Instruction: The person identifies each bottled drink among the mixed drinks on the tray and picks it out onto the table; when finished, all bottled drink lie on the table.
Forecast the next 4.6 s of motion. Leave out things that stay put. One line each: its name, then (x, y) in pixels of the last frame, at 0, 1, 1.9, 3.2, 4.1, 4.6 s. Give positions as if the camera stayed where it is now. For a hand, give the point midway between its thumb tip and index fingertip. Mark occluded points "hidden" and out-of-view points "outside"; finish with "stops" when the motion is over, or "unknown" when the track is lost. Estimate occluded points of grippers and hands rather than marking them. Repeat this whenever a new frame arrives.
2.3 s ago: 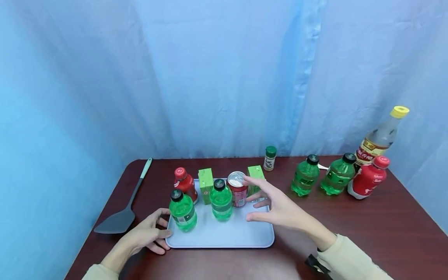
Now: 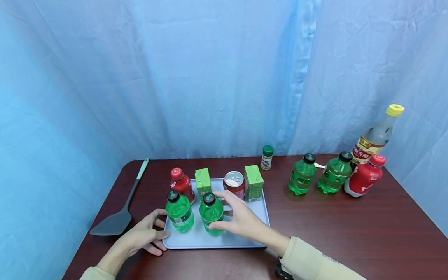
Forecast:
green soda bottle with black cap: (212, 215) (212, 214) (214, 213) (251, 204) (296, 200) (309, 203)
right hand: (214, 208) (214, 208) (216, 207) (253, 199) (301, 192) (314, 195)

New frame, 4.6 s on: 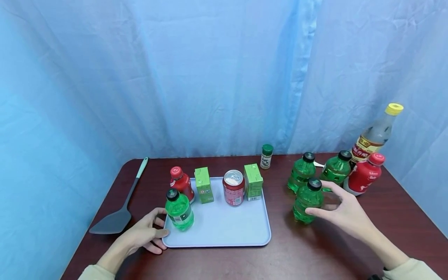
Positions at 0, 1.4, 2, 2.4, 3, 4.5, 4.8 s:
right hand: (313, 194) (319, 193) (319, 193) (319, 193) (324, 184) (255, 164) (227, 177)

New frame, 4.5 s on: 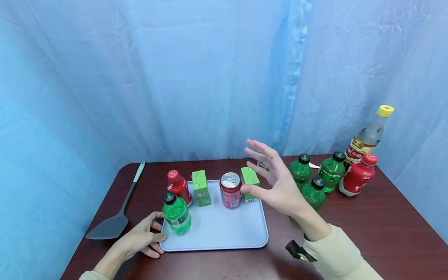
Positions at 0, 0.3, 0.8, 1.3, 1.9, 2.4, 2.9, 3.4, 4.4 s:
green soda bottle with black cap: (176, 214) (176, 214) (176, 214) (176, 214) (176, 214) (176, 214) (176, 214) (178, 215) (203, 207)
right hand: (251, 165) (224, 179) (189, 198) (179, 206) (177, 207) (178, 208) (178, 208) (179, 209) (203, 202)

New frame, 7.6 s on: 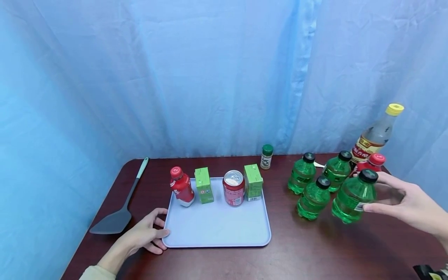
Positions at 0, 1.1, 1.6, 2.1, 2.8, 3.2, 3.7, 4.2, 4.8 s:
right hand: (364, 190) (360, 190) (357, 192) (358, 194) (358, 195) (359, 190) (369, 179) (370, 169) (353, 172)

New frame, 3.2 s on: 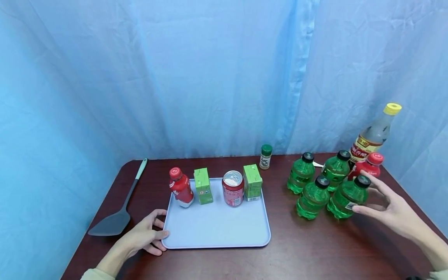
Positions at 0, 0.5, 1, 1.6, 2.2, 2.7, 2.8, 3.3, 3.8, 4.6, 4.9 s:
right hand: (358, 189) (368, 178) (369, 168) (352, 172) (316, 169) (262, 173) (252, 175) (215, 187) (195, 185) (180, 181) (177, 181)

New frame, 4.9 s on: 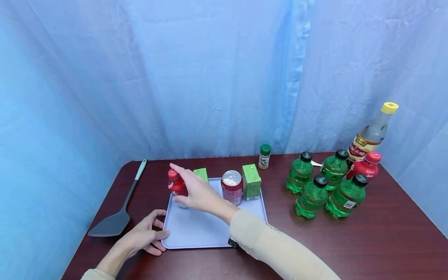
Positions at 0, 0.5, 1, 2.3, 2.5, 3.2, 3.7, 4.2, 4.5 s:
small red drink bottle with red cap: (178, 187) (174, 198) (176, 203) (179, 201) (184, 199) (207, 200) (223, 198) (239, 200) (254, 204)
right hand: (176, 181) (174, 191) (176, 199) (179, 197) (184, 195) (206, 195) (223, 192) (239, 192) (255, 197)

